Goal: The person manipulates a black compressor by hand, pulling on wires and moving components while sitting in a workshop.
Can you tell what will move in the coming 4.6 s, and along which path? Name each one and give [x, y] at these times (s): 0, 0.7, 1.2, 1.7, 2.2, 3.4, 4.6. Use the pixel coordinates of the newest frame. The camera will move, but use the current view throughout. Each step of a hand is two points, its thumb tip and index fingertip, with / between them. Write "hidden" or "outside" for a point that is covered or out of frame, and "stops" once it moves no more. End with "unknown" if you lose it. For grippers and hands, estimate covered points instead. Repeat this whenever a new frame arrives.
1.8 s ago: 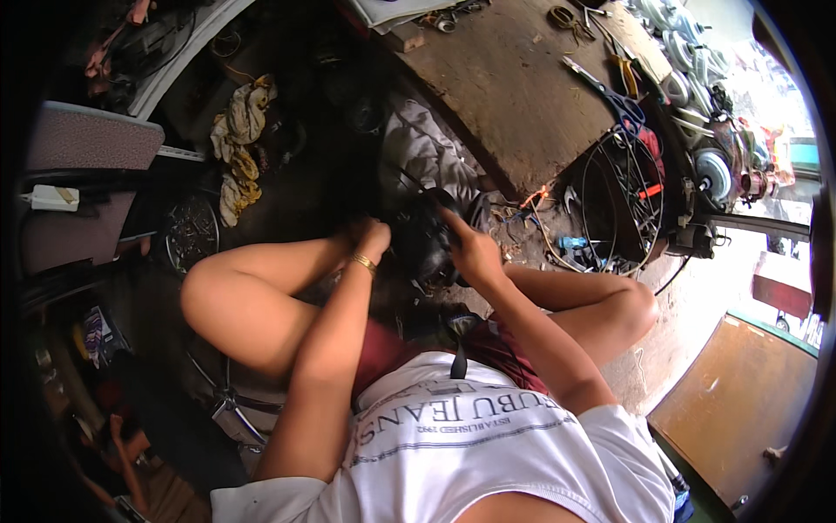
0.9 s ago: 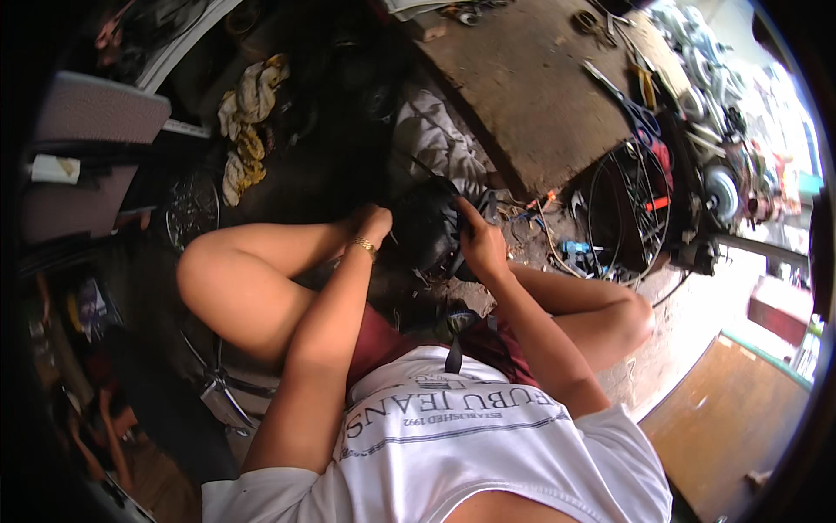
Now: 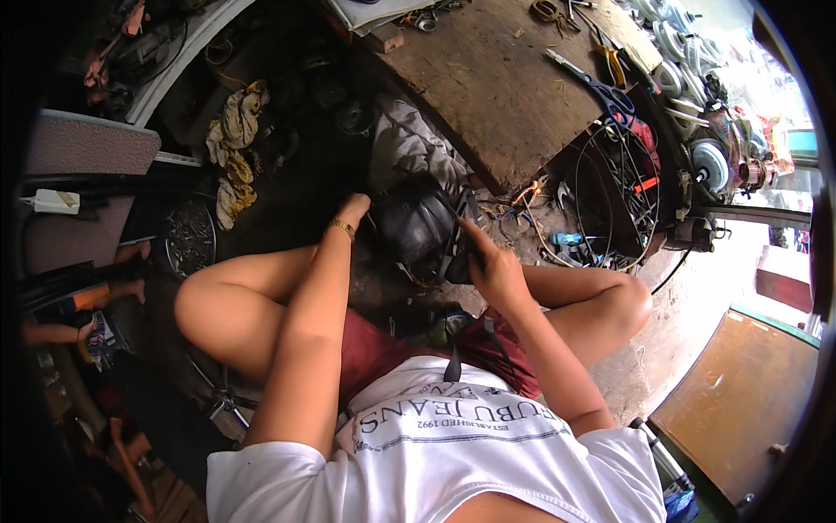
hacksaw: [447, 203] [463, 238] [463, 227] [465, 236] stops
left hand: [363, 205]/[364, 207] [378, 223]/[371, 215] [374, 219]/[367, 216] [344, 166]/[337, 164] [357, 152]/[354, 138] [333, 108]/[325, 102] [300, 113]/[302, 118]
right hand: [475, 257]/[466, 218] [492, 291]/[488, 260] [493, 273]/[487, 243] [497, 289]/[489, 258] [501, 296]/[494, 268] stops

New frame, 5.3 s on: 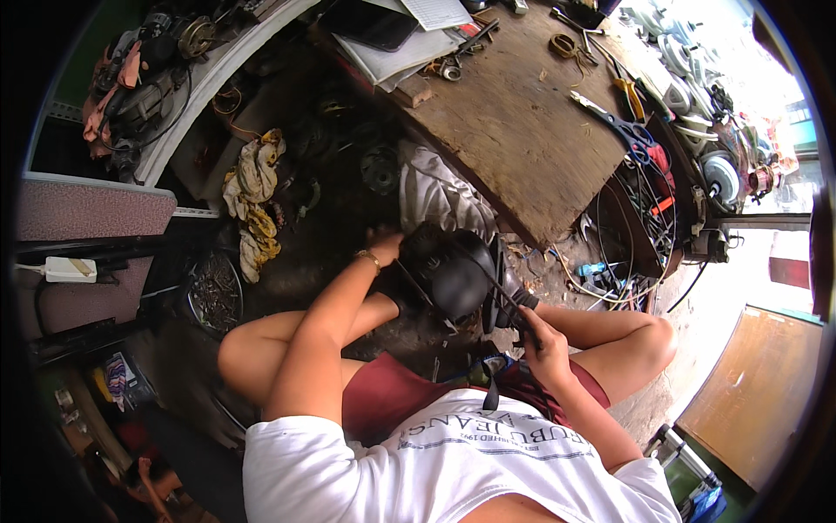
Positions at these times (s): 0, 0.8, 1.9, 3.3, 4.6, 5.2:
hacksaw: [498, 286] [514, 280] [483, 273] [459, 237] [498, 284] [490, 272]
left hand: [397, 248]/[400, 239] [410, 240]/[411, 235] [404, 240]/[401, 246] [417, 248]/[402, 249] [419, 236]/[411, 245] [420, 235]/[411, 243]
right hand: [530, 336]/[524, 307] [518, 318]/[520, 293] [505, 312]/[499, 288] [480, 277]/[473, 253] [516, 339]/[513, 311] [504, 309]/[498, 285]

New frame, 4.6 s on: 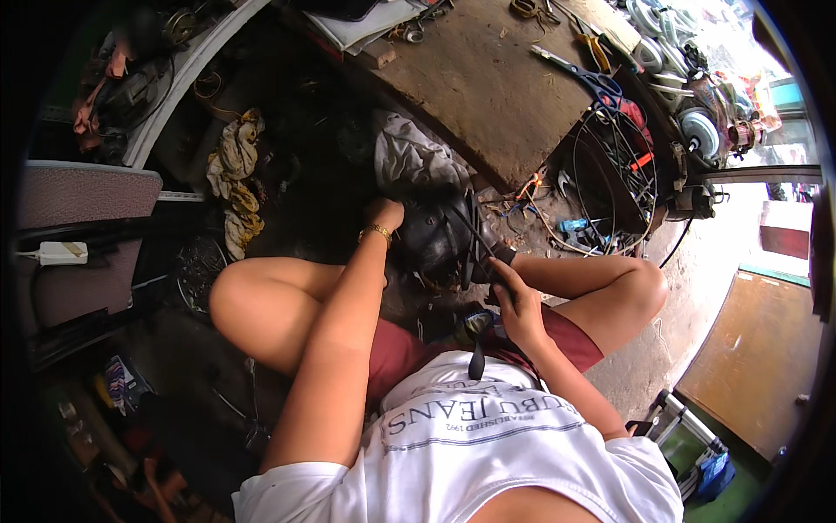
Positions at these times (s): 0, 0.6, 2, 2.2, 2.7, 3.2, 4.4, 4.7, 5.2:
hacksaw: [477, 238] [468, 228] [432, 206] [474, 237] [481, 240] [475, 230] [487, 241] [454, 205] [468, 220]
right hand: [499, 293]/[493, 264] [485, 265]/[477, 240] [463, 236]/[457, 214] [496, 285]/[487, 263] [500, 288]/[493, 265] [491, 269]/[487, 246] [500, 288]/[496, 265] [470, 243]/[466, 223] [479, 259]/[475, 235]

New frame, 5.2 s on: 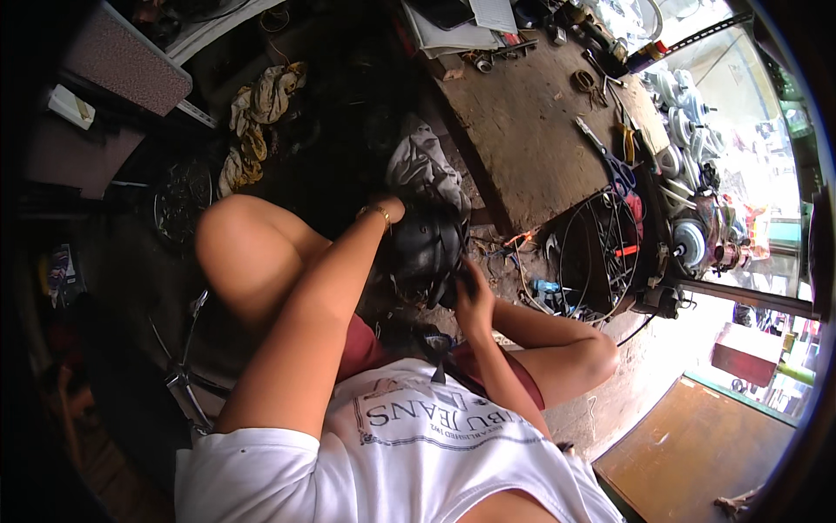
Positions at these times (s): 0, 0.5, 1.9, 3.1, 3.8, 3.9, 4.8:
hacksaw: [461, 242] [474, 269] [455, 217] [446, 190] [442, 209] [456, 242] [457, 243]
left hand: [394, 207]/[392, 214] [398, 209]/[398, 216] [387, 199]/[385, 204] [413, 250]/[406, 204] [399, 256]/[395, 202] stops
right hand: [459, 282]/[463, 258] [475, 315]/[477, 294] [449, 265]/[451, 245] [459, 227]/[461, 209] [453, 248]/[451, 228] [467, 286]/[463, 264] [470, 294]/[467, 269]

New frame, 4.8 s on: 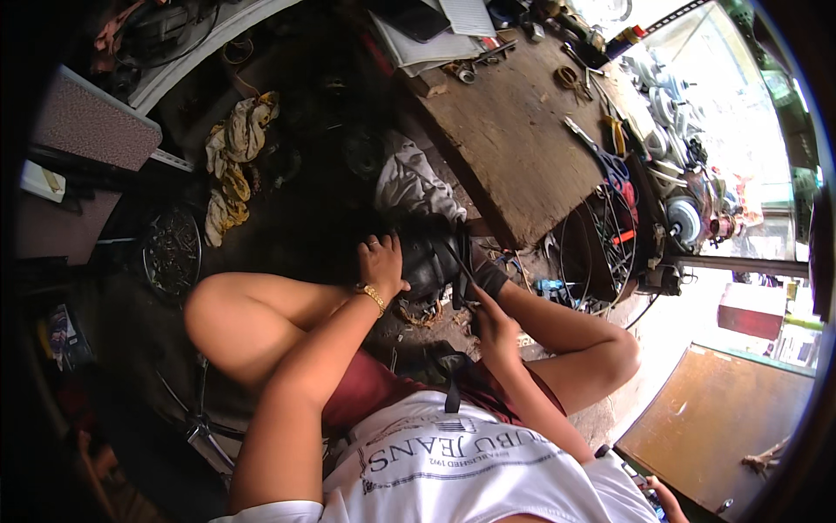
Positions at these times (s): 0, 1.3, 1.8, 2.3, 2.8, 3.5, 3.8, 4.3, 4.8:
hacksaw: [461, 265] [445, 245] [457, 257] [468, 273] [470, 276] [439, 223] [454, 251] [438, 214] [428, 196]
right hand: [481, 314]/[474, 289] [467, 283]/[462, 262] [476, 304]/[472, 281] [486, 322]/[476, 299] [493, 327]/[481, 304] [457, 262]/[455, 243] [468, 292]/[460, 275] [465, 270]/[459, 251] [446, 240]/[443, 222]

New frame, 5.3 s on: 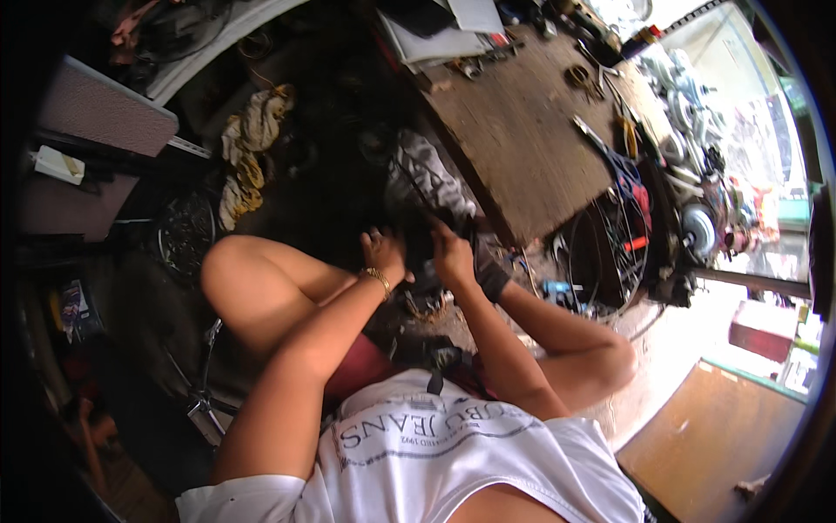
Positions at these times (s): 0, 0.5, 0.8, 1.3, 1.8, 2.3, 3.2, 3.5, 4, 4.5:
hacksaw: [418, 194] [427, 206] [422, 207] [440, 228] [425, 203] [437, 230] [446, 249] [446, 252] [452, 259] [457, 263]
left hand: [406, 282]/[396, 233] [407, 284]/[394, 234] [409, 274]/[393, 225] [409, 272]/[393, 221] [407, 266]/[392, 217] [411, 278]/[394, 226] stops
right hand: [440, 237]/[436, 221] [458, 261]/[454, 241] [445, 264]/[450, 235] [462, 257]/[467, 238] [446, 246]/[444, 221] [456, 270]/[450, 247] [464, 291]/[457, 265] [464, 298]/[459, 273] [471, 301]/[462, 276] [479, 306]/[472, 280]

